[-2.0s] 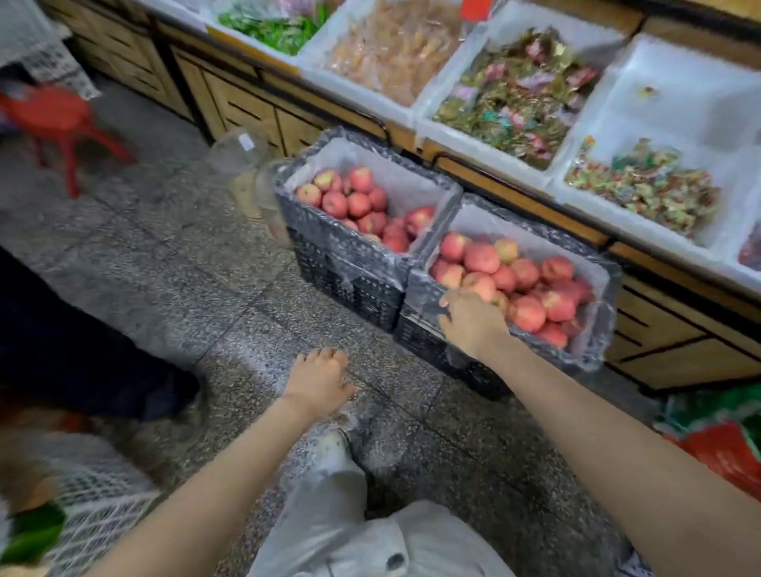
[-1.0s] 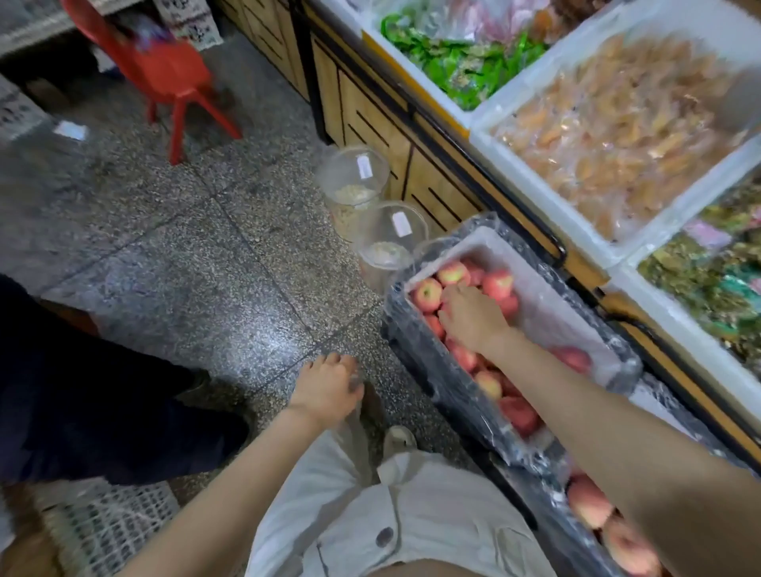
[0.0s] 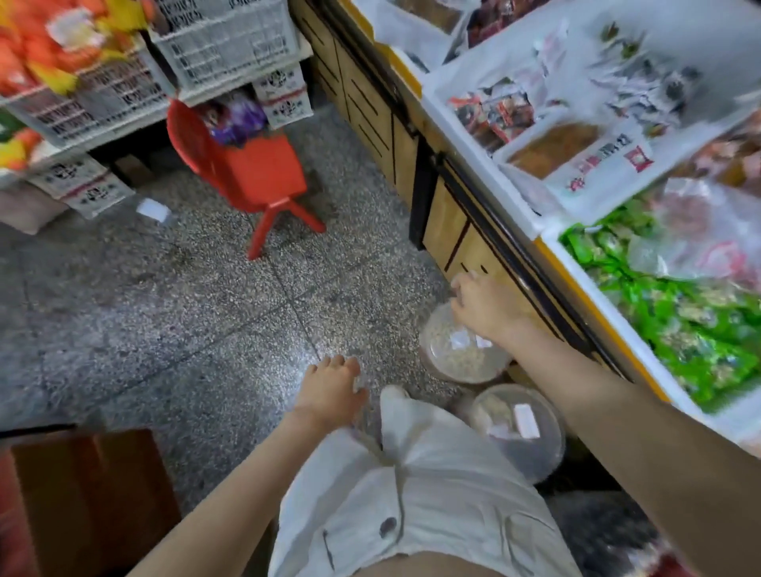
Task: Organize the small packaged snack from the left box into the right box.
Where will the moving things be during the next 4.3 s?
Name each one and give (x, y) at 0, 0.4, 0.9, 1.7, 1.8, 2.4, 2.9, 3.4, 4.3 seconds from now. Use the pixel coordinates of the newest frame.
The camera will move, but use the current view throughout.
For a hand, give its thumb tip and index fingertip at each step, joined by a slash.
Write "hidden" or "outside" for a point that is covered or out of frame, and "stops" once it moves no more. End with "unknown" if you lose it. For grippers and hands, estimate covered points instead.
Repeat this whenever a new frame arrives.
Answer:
left hand: (366, 380)/(356, 363) (325, 237)/(319, 231) (298, 120)/(298, 122) outside outside outside outside outside outside
right hand: (455, 293)/(457, 286) (419, 162)/(422, 157) (368, 69)/(372, 65) outside outside outside outside outside outside

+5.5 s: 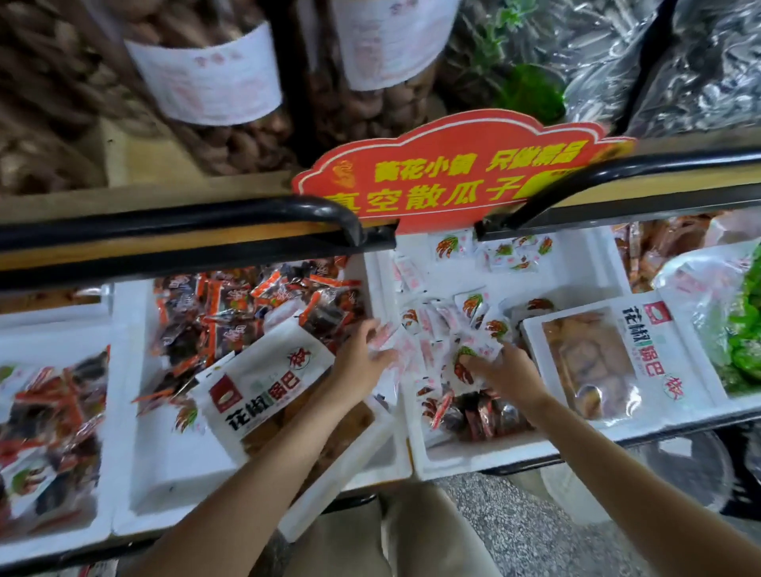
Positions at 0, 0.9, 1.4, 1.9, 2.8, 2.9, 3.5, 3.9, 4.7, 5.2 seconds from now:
large white bag of rice crackers: (291, 419) (291, 419) (291, 421) (229, 400) outside outside outside stops
small white snack packets: outside outside outside outside outside outside (16, 389) (9, 384) outside (36, 442)
small white snack packet: (29, 478) (29, 478) (29, 478) (29, 478) (29, 478) (29, 478) (29, 478) (29, 478) (20, 485) (138, 435)
left hand: (399, 344)/(382, 318) (406, 445)/(420, 412) (240, 444)/(218, 449) (136, 433)/(141, 450) outside outside outside outside outside (53, 441)/(45, 426)
right hand: (466, 356)/(475, 355) (467, 416)/(450, 387) (350, 385)/(348, 374) (286, 382)/(286, 385) outside outside (11, 402)/(24, 363) outside/(18, 366) (23, 485)/(49, 444) (150, 441)/(170, 421)

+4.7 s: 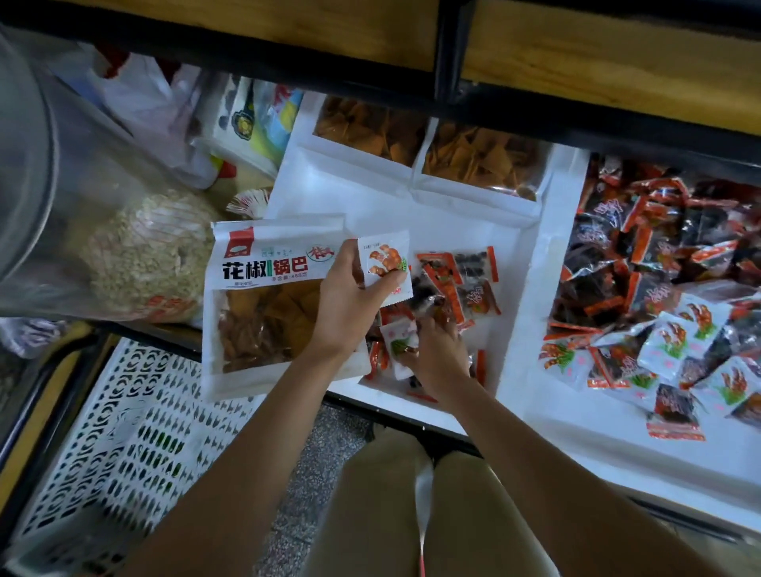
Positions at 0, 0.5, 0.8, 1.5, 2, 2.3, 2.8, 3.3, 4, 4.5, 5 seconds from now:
small white snack packets: (385, 267) (512, 336) outside outside outside hidden hidden hidden hidden hidden hidden
small white snack packet: (402, 347) (595, 374) outside outside outside hidden hidden hidden hidden hidden hidden
dark snack packet with orange edges: hidden hidden hidden hidden hidden hidden outside outside (648, 442) stops
dark snack packet with orange edges: hidden hidden hidden hidden hidden hidden outside outside (737, 468) stops
small white snack packet: hidden (633, 332) (633, 332) (633, 332) (633, 332) (633, 332) (633, 332) (633, 332) (633, 332) (650, 345) (740, 369)
small white snack packet: (668, 343) (668, 343) (668, 343) (668, 343) (668, 343) (668, 343) (668, 343) (668, 343) (668, 343) (664, 351) outside
left hand: (398, 270)/(378, 247) (543, 347)/(521, 323) outside/(754, 407) outside outside outside outside outside (647, 375)/(655, 345) (651, 335)/(647, 343) (752, 341)/(740, 345)
right hand: (400, 348)/(417, 319) (601, 384)/(610, 369) outside outside outside outside outside outside (744, 406)/(749, 368) (662, 350)/(694, 314) outside

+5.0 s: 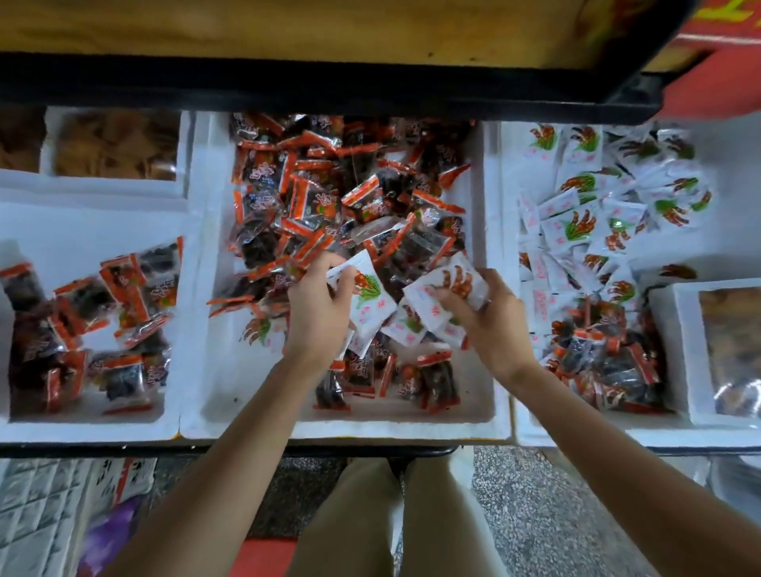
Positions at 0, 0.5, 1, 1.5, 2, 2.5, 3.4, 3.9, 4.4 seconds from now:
small white snack packet: (363, 292) (520, 263) (540, 225) (533, 228) (533, 228) (533, 228) hidden hidden hidden
small white snack packet: (449, 289) (609, 258) (627, 220) (622, 220) (622, 220) (622, 220) hidden hidden hidden
small white snack packet: (418, 310) (418, 310) (418, 310) (418, 310) (420, 339) (406, 326) (351, 235) (339, 303) (294, 295)
bunch of small white snack packets: hidden hidden hidden hidden hidden (339, 320) (290, 307) (306, 294) (256, 289)
left hand: (349, 263)/(348, 269) (508, 246)/(503, 237) (526, 250)/(534, 229) (412, 333)/(405, 292) (355, 341)/(356, 318) (326, 304)/(318, 317) (290, 300)/(282, 292) (333, 302)/(318, 287) (289, 294)/(264, 280)
right hand: (433, 289)/(458, 271) (609, 257)/(619, 253) (629, 263)/(648, 235) (480, 341)/(465, 306) (423, 337)/(428, 302) (402, 328)/(411, 307) (375, 232)/(374, 240) (390, 269)/(410, 247) (337, 311)/(325, 265)

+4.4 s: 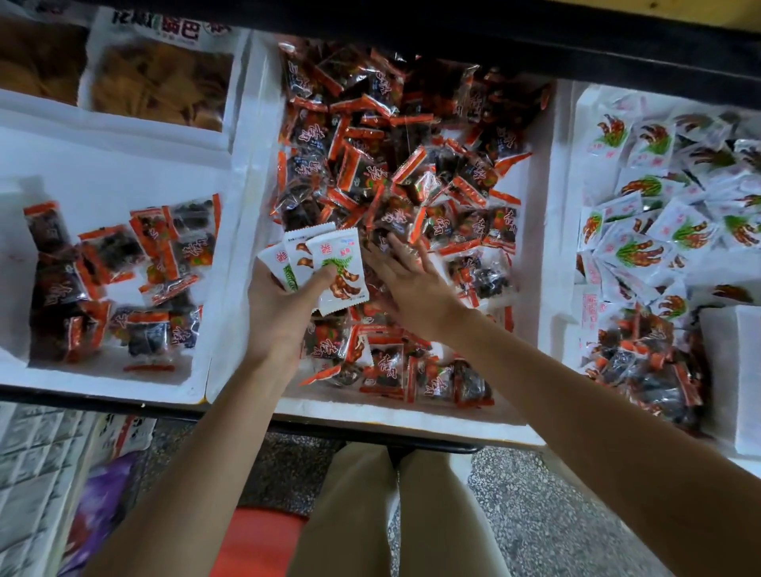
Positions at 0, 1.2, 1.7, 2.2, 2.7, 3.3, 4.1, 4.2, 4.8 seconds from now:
small white snack packet: (339, 270) (241, 305) (235, 343) (257, 362) hidden hidden hidden hidden hidden
bunch of small white snack packets: (300, 258) (198, 302) (195, 340) (263, 354) (222, 351) (226, 363) (241, 356) (224, 348) (258, 326)
left hand: (334, 268)/(307, 250) (235, 305)/(192, 290) (227, 346)/(188, 333) (274, 336)/(260, 338) (249, 347)/(192, 335) (251, 363)/(200, 352) (253, 337)/(193, 328) (234, 336)/(180, 324) (264, 310)/(214, 302)
right hand: (375, 292)/(367, 242) (355, 287)/(351, 263) (292, 333)/(302, 289) (290, 387)/(293, 322) (326, 383)/(313, 368) (345, 377)/(314, 339) (286, 354)/(267, 322) (297, 320)/(272, 289) (341, 316)/(335, 283)

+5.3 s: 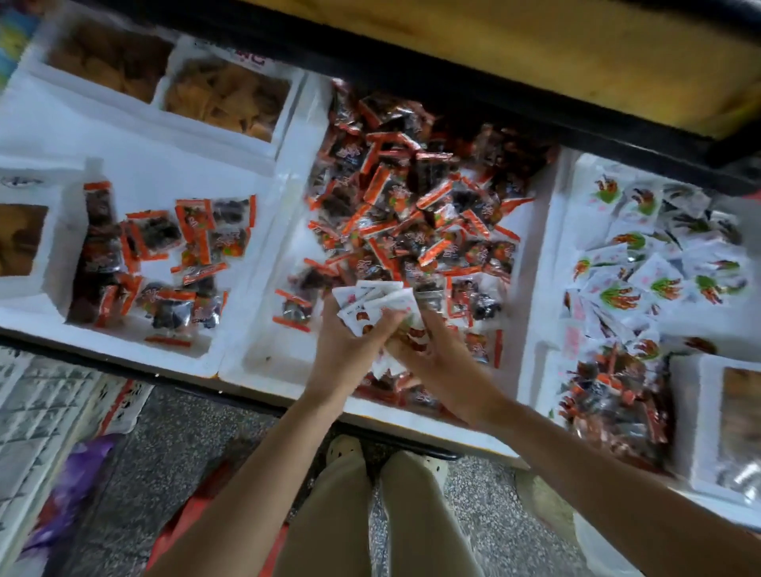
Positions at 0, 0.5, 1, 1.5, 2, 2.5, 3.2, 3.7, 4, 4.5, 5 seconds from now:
bunch of small white snack packets: (380, 313) (581, 310) (606, 287) stops
bunch of dark snack packets with orange edges: (612, 399) (612, 399) (612, 399) (609, 394) (631, 405) (494, 308) (459, 320) hidden hidden hidden hidden
dark snack packet with orange edges: hidden hidden hidden hidden hidden hidden hidden (596, 421) (633, 425) (608, 374) (476, 365)
dark snack packet with orange edges: hidden hidden hidden hidden hidden hidden hidden hidden hidden (630, 419) (546, 364)
left hand: (401, 313)/(378, 295) (622, 311)/(568, 285) (634, 339)/(637, 319) (613, 411)/(597, 362) (639, 407)/(654, 394) (517, 308)/(508, 293) (580, 401)/(591, 382) (610, 421)/(615, 403) (641, 430)/(636, 413) (606, 382)/(606, 363) (476, 362)/(469, 336)
right hand: (397, 340)/(399, 322) (651, 331)/(657, 349) (650, 383)/(658, 348) (623, 403)/(620, 388) (653, 404)/(636, 386) (545, 316)/(536, 286) (622, 434)/(612, 427) (608, 435)/(596, 418) (657, 429)/(649, 415) (620, 432)/(623, 413) (574, 363)/(569, 357)

